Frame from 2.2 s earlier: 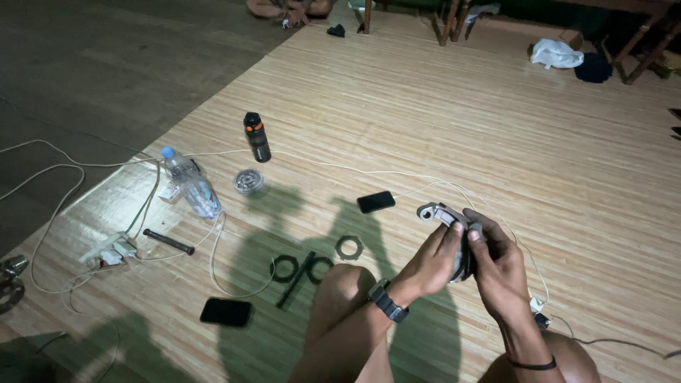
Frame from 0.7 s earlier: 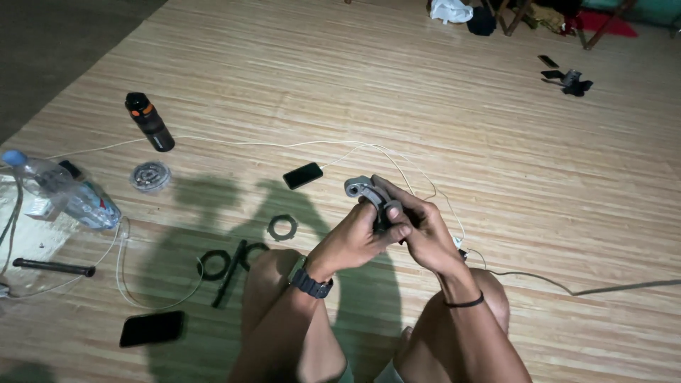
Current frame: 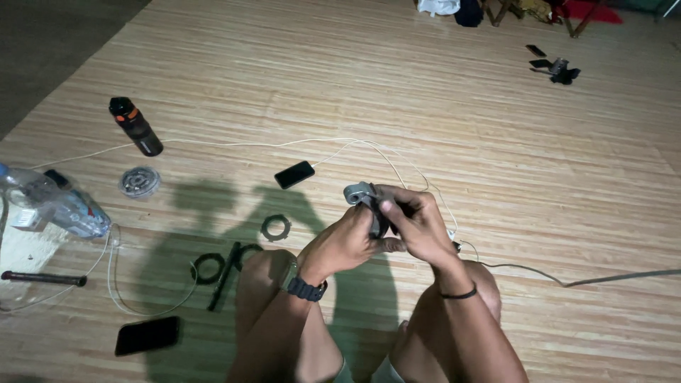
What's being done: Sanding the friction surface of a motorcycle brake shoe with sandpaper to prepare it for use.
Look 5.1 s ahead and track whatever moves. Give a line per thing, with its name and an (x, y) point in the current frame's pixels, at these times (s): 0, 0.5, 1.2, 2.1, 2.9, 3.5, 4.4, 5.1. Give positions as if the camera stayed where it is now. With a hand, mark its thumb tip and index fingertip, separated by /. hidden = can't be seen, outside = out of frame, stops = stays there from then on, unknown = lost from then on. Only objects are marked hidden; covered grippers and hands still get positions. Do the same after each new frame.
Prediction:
curved silver brake shoe: (373, 213) (381, 213) (387, 218) (387, 217) (390, 216) (377, 210) (366, 216) (384, 217)
small dark sandpaper piece: (382, 201) (389, 199) (391, 196) (414, 210) (394, 193) (384, 195) (375, 199) (377, 191)
left hand: (393, 244)/(387, 216) (389, 242)/(382, 214) (397, 255)/(394, 212) (369, 227)/(383, 218) (393, 239)/(388, 222) (367, 205)/(389, 216) (349, 189)/(377, 213) (381, 218)/(388, 239)
right hand: (382, 206)/(373, 196) (385, 204)/(374, 192) (386, 199)/(382, 213) (395, 209)/(380, 198) (388, 196)/(380, 206) (379, 193)/(366, 202) (364, 206)/(348, 188) (367, 188)/(357, 202)

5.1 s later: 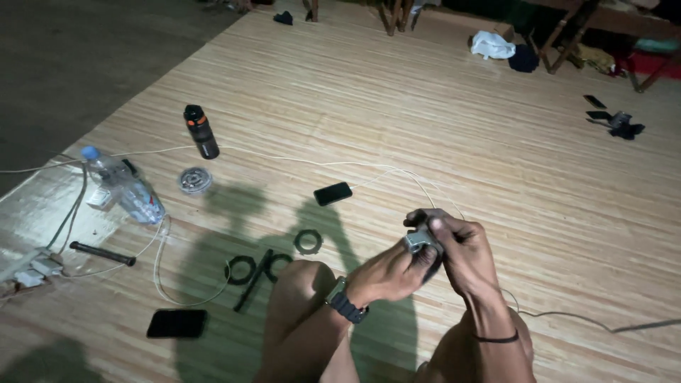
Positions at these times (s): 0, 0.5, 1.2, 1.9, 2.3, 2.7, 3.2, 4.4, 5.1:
curved silver brake shoe: (429, 246) (392, 220) (410, 214) (455, 217) (459, 214) (448, 220) (438, 231) (396, 233) (411, 213)
small dark sandpaper piece: (429, 219) (477, 216) (462, 232) (515, 231) (513, 236) (497, 241) (489, 221) (468, 235) (488, 224)
left hand: (425, 246)/(427, 269) (363, 188)/(370, 186) (422, 227)/(426, 209) (430, 241)/(450, 203) (434, 227)/(450, 210) (428, 222)/(436, 237) (426, 226)/(456, 218) (394, 212)/(409, 221) (414, 181)/(433, 196)
right hand: (419, 215)/(407, 226) (485, 208)/(468, 196) (447, 228)/(433, 215) (496, 221)/(492, 212) (486, 223)/(488, 212) (471, 230)/(475, 218) (467, 228)/(473, 210) (470, 242)/(448, 216) (468, 236)/(480, 229)

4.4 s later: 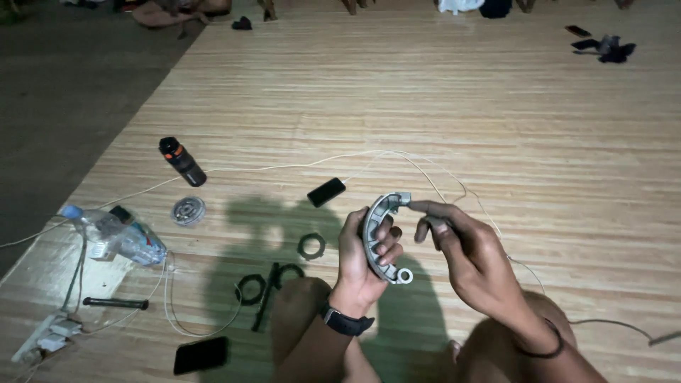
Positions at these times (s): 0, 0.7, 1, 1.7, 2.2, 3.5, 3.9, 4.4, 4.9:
curved silver brake shoe: (371, 232) (376, 211) (387, 229) (371, 252) (372, 257) (355, 246) (354, 245) (359, 244) (364, 235)
small dark sandpaper piece: (437, 222) (453, 208) (405, 214) (390, 241) (388, 253) (448, 198) (449, 194) (454, 198) (441, 223)
left hand: (365, 210)/(380, 217) (373, 178)/(394, 189) (385, 195)/(407, 196) (363, 220)/(391, 225) (368, 227)/(389, 232) (355, 219)/(364, 223) (352, 212)/(366, 224) (360, 216)/(369, 230) (349, 216)/(380, 212)
right hand: (440, 229)/(414, 207) (436, 224)/(446, 214) (426, 228)/(414, 213) (390, 263)/(370, 243) (391, 279)/(364, 265) (451, 204)/(457, 204) (438, 211)/(449, 199) (447, 211)/(456, 199) (414, 240)/(422, 210)

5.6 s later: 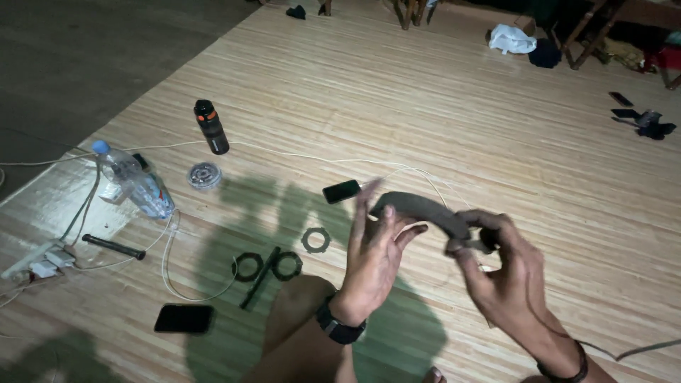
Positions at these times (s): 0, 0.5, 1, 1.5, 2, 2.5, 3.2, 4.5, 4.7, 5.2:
curved silver brake shoe: (417, 206) (418, 250) (403, 245) (397, 256) (400, 274) (402, 249) (413, 234) (377, 237) (381, 258) (388, 264)
small dark sandpaper piece: (485, 238) (478, 236) (485, 228) (418, 240) (407, 261) (397, 280) (415, 246) (399, 225) (396, 221) (406, 237)
left hand: (390, 214)/(380, 176) (393, 220)/(449, 209) (386, 227)/(445, 209) (381, 224)/(434, 234) (380, 230)/(444, 222) (378, 224)/(446, 220) (390, 226)/(437, 215) (363, 226)/(403, 201) (363, 232)/(403, 208) (372, 256)/(412, 224)
right hand: (457, 250)/(466, 217) (470, 239)/(452, 227) (480, 231)/(489, 217) (429, 256)/(431, 240) (416, 277)/(408, 255) (416, 303)/(402, 290) (419, 316)/(403, 284) (407, 286)/(403, 287) (400, 268)/(391, 256) (423, 297)/(426, 305)

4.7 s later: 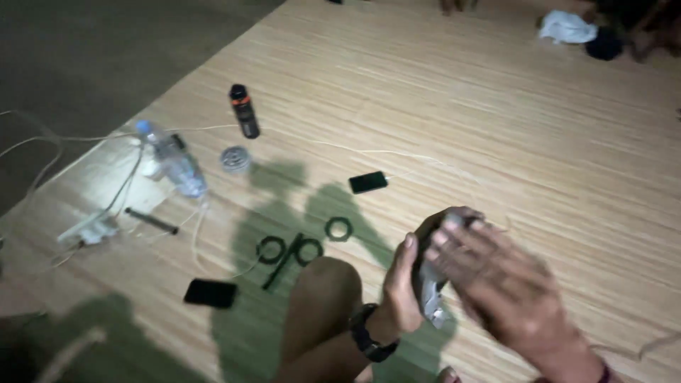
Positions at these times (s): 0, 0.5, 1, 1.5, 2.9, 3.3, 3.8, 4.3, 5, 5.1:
curved silver brake shoe: (426, 266) (435, 274) (433, 280) (403, 270) (440, 274) (435, 285) (440, 276) (436, 277) (436, 271) (423, 281)
small dark sandpaper piece: (446, 230) (455, 247) (438, 273) (446, 267) (423, 291) (461, 255) (426, 298) (424, 307) (413, 305) (442, 268)
left hand: (409, 238)/(453, 216) (419, 264)/(464, 235) (418, 285)/(457, 240) (381, 298)/(395, 283) (427, 267)/(468, 236) (432, 270)/(472, 234) (432, 263)/(479, 243) (423, 265)/(472, 245) (414, 265)/(464, 236) (418, 261)/(457, 231)
right hand: (445, 278)/(437, 265) (469, 312)/(471, 320) (440, 323)/(434, 299) (440, 331)/(430, 299) (426, 347)/(408, 336) (458, 303)/(462, 303) (437, 330)/(455, 351) (435, 343)/(420, 321) (429, 324)/(418, 315) (455, 300)/(444, 270)

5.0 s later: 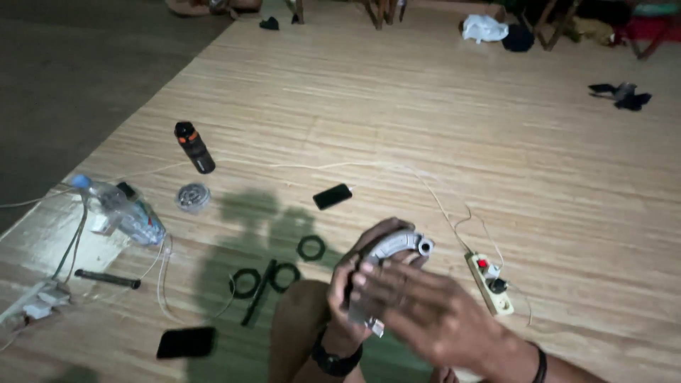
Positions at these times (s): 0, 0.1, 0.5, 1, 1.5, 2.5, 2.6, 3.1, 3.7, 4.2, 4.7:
curved silver brake shoe: (372, 260) (363, 273) (365, 258) (360, 249) (357, 259) (362, 262) (365, 264) (350, 258) (350, 259) (380, 259) (401, 241)
small dark sandpaper piece: (360, 298) (379, 256) (368, 254) (366, 250) (370, 257) (372, 278) (368, 296) (458, 207) (442, 226) (437, 239) (444, 234)
left hand: (350, 259)/(392, 221) (354, 255)/(386, 217) (346, 265)/(373, 214) (347, 263)/(362, 224) (343, 256)/(374, 202) (346, 260)/(391, 220) (348, 253)/(392, 218) (334, 253)/(371, 210) (336, 258)/(369, 209) (365, 278)/(385, 218) (388, 261)/(402, 220)
right hand: (378, 312)/(365, 306) (397, 282)/(380, 257) (379, 299)/(367, 278) (376, 286)/(385, 287) (382, 284)/(390, 295) (385, 306)/(392, 309) (382, 318)/(385, 321) (477, 221)/(475, 214) (454, 237)/(433, 215) (415, 243)/(405, 223) (426, 238)/(413, 220)

